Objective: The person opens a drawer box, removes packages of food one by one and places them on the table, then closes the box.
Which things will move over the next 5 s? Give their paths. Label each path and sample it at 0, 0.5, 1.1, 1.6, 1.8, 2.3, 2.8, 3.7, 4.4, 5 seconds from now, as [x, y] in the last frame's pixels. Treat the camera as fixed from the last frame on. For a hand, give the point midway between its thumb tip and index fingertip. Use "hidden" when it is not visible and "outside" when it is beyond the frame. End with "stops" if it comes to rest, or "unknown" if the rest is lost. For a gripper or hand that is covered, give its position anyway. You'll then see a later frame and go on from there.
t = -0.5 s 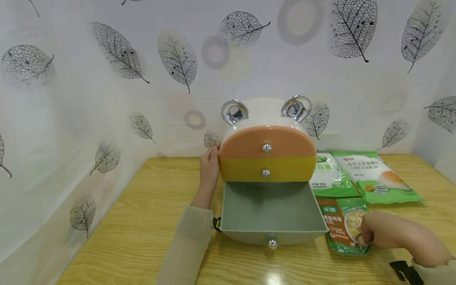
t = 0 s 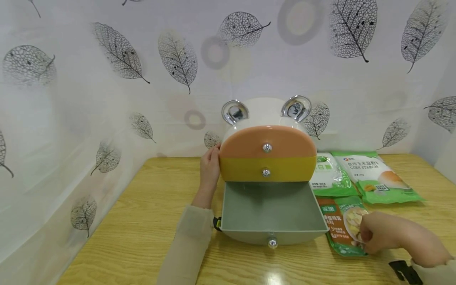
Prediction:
gray-green drawer with silver knob: [272, 215] [272, 215] [272, 215] [272, 215] [272, 215] [272, 215] [272, 214] [272, 212] [269, 203] [268, 195]

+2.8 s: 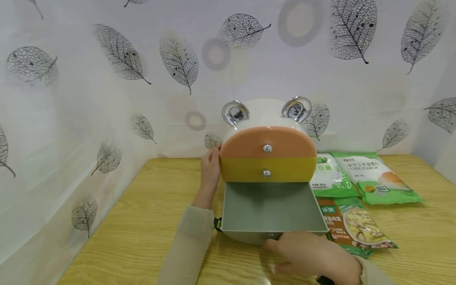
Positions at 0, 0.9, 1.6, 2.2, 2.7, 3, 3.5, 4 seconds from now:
gray-green drawer with silver knob: [272, 215] [272, 212] [270, 203] [268, 195] [267, 192] [268, 191] [267, 190] hidden
right hand: [270, 269] [270, 259] [266, 236] [266, 215] [265, 207] [265, 205] [265, 202] unknown

